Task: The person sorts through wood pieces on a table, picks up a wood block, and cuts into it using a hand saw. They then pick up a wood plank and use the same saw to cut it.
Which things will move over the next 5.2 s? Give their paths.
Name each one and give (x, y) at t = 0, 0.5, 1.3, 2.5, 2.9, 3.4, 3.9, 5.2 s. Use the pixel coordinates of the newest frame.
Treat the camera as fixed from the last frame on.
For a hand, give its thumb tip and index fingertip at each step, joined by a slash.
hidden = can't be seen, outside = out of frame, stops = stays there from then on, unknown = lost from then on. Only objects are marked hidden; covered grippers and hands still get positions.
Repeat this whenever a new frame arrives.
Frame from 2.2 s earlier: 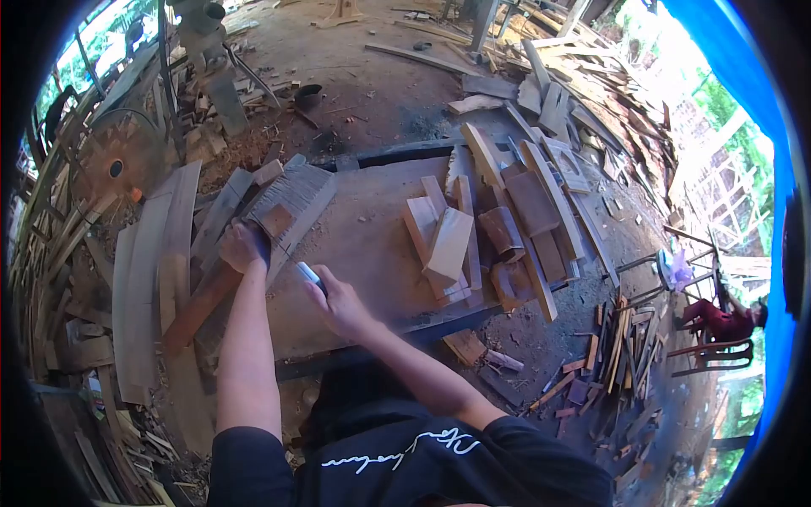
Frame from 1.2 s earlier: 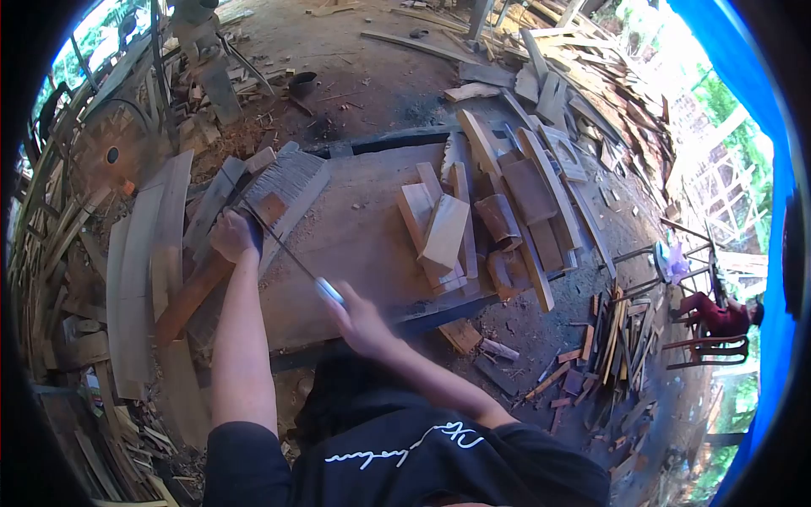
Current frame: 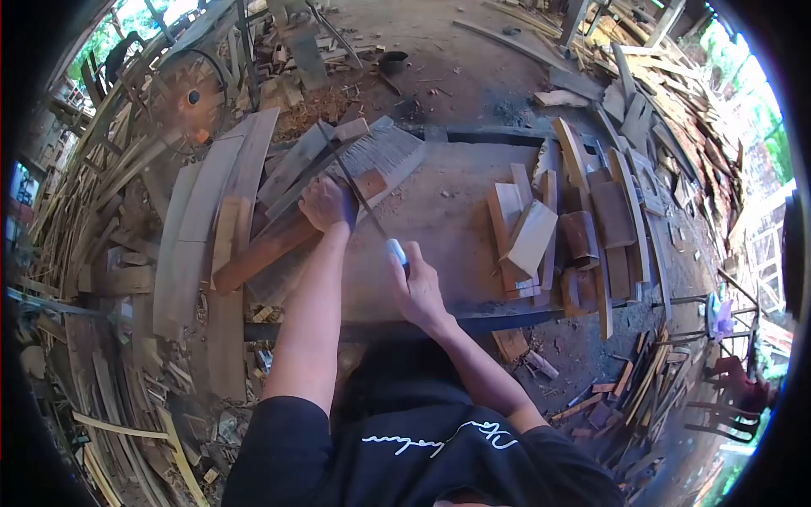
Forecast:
hand saw: (365, 203) (381, 219) (391, 235) (361, 184) (382, 217) (383, 218) (365, 182) (489, 260)
left hand: (329, 180)/(327, 185) (322, 176)/(322, 179) (324, 176)/(322, 182) (335, 160)/(326, 168) (331, 164)/(321, 175) (329, 166)/(321, 179) (340, 172)/(331, 173) (407, 266)/(411, 244)
right hand: (387, 263)/(394, 254) (412, 289)/(426, 275) (421, 299)/(429, 290) (384, 244)/(392, 235) (416, 292)/(424, 274) (406, 272)/(414, 262) (382, 243)/(392, 235) (485, 320)/(490, 320)

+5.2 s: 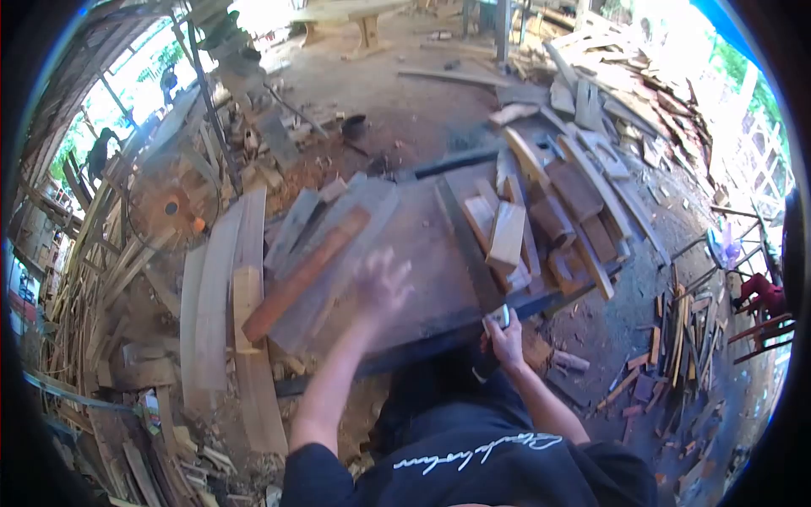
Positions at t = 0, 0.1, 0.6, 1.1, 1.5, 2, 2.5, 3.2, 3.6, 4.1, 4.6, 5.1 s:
hand saw: (475, 264) (474, 260) (473, 259) (463, 266) (462, 265) (464, 265) (463, 267) (463, 261) (462, 260) stops
left hand: (407, 289)/(405, 269) (415, 285)/(409, 276) (481, 317)/(484, 309) (374, 335)/(368, 336) stops

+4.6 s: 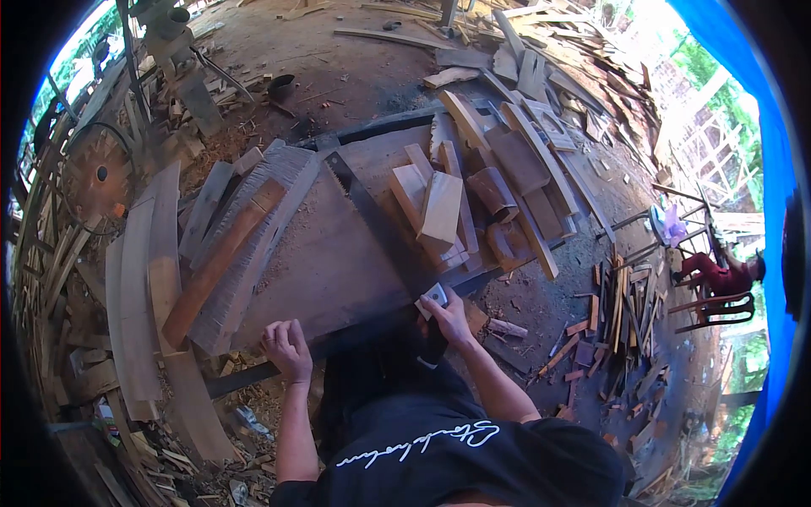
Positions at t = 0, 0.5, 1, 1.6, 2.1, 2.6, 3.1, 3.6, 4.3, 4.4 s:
hand saw: (387, 236) (386, 233) (385, 237) (386, 233) (391, 234) (389, 235) (390, 236) (391, 236) (352, 236) (342, 237)
left hand: (294, 322)/(291, 325) (295, 322)/(291, 326) (295, 323)/(291, 326) (295, 326)/(292, 328) (291, 328)/(291, 329) (298, 376)/(297, 374) (315, 386)/(311, 386) (315, 425)/(314, 424) (244, 216)/(236, 217) (242, 201)/(235, 204)
right hand: (424, 297)/(427, 296) (423, 297)/(427, 296) (423, 298)/(426, 295) (422, 296)/(429, 294) (422, 295)/(428, 294) (423, 295)/(429, 296) (423, 296)/(429, 295) (424, 297)/(429, 295) (396, 310)/(409, 308) (386, 308)/(400, 305)

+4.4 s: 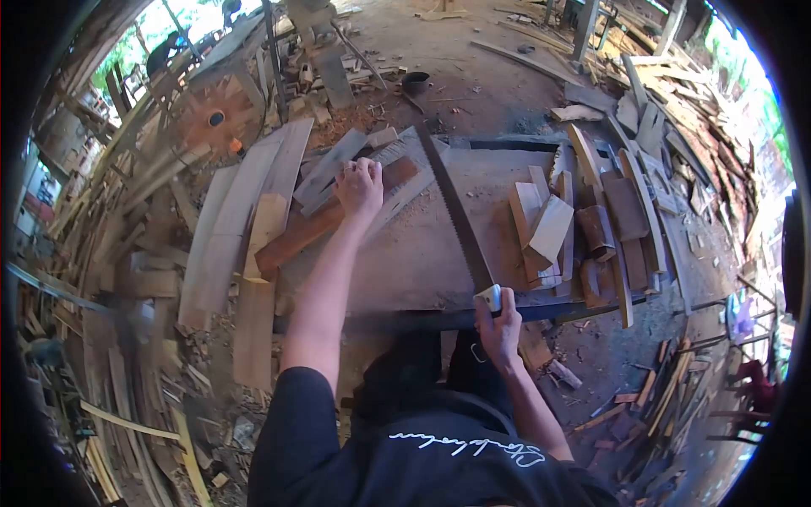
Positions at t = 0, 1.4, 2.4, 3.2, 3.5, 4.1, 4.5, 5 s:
hand saw: (461, 226) (425, 227) (414, 198) (424, 216) (414, 199) (425, 221) (421, 214) (427, 224)
reddish-brown wood plank: (329, 217) (316, 228) (322, 227) stops
right hand: (479, 301)/(492, 302) (445, 283)/(457, 273) (432, 247)/(445, 240) (451, 280)/(465, 269) (439, 257)/(453, 246) (453, 285)/(469, 274) (449, 280)/(464, 270) (451, 287)/(466, 275)

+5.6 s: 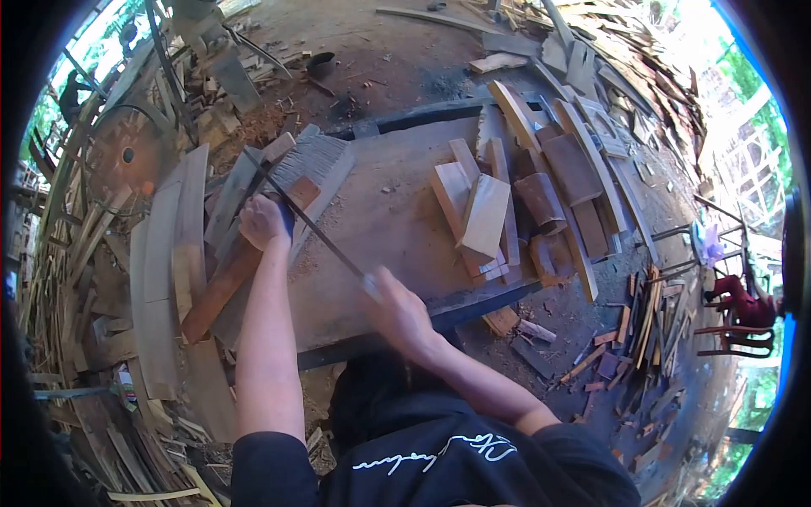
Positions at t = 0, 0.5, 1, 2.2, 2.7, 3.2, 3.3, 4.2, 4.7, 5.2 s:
hand saw: (321, 236) (308, 223) (305, 219) (304, 224) (314, 224) (311, 222) (317, 229) (304, 217) (309, 223) (296, 212)
reddish-brown wood plank: (243, 260) (244, 262) (242, 263) (232, 270) (234, 254) (235, 247) (234, 247) (233, 246) (235, 250) (234, 261)
left hand: (258, 201)/(261, 205) (260, 199)/(262, 203) (262, 197)/(263, 204) (292, 224)/(274, 215) stops
right hand: (363, 295)/(378, 285) (353, 282)/(364, 269) (347, 276)/(360, 261) (330, 264)/(344, 254) (355, 277)/(364, 265) (348, 267)/(357, 259) (355, 276)/(365, 266) (337, 262)/(345, 249) (343, 260)/(355, 253) (337, 269)/(350, 257)

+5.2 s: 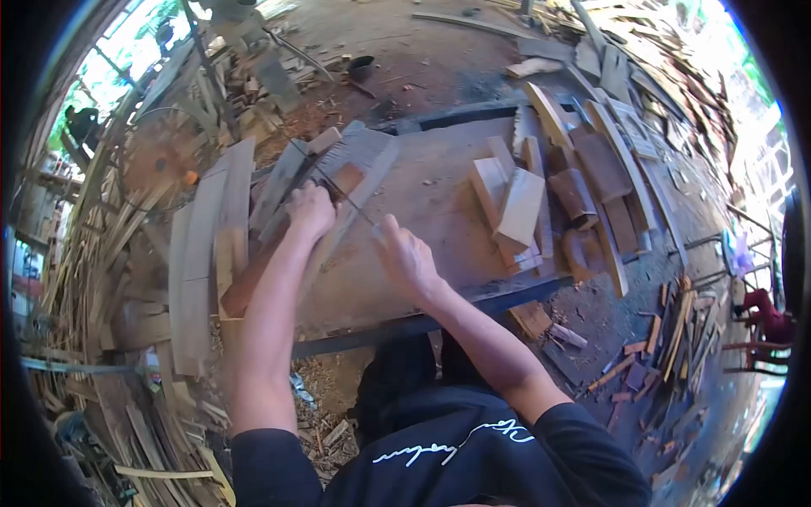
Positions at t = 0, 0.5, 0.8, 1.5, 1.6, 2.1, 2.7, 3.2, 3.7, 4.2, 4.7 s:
hand saw: (343, 194) (340, 191) (376, 226) (355, 209) (360, 217) (382, 242) (347, 214) (349, 207) (344, 200) (341, 196) (338, 194)
reddish-brown wood plank: (279, 241) (276, 242) (280, 243) (290, 257) (289, 257) stops
left hand: (337, 206)/(320, 197) (333, 203)/(318, 194) (338, 204)/(321, 194) (324, 190)/(314, 197) (316, 190)/(309, 197) (303, 192)/(307, 200) (310, 193)/(310, 198) (307, 189)/(312, 195) stops
right hand: (379, 249)/(392, 238) (378, 242)/(390, 226) (426, 290)/(438, 277) (386, 249)/(397, 236) (382, 250)/(394, 236) (414, 288)/(426, 276) (367, 251)/(381, 242) (386, 260)/(400, 250) (384, 255)/(398, 243) (380, 249)/(394, 236) (377, 242)/(389, 230)

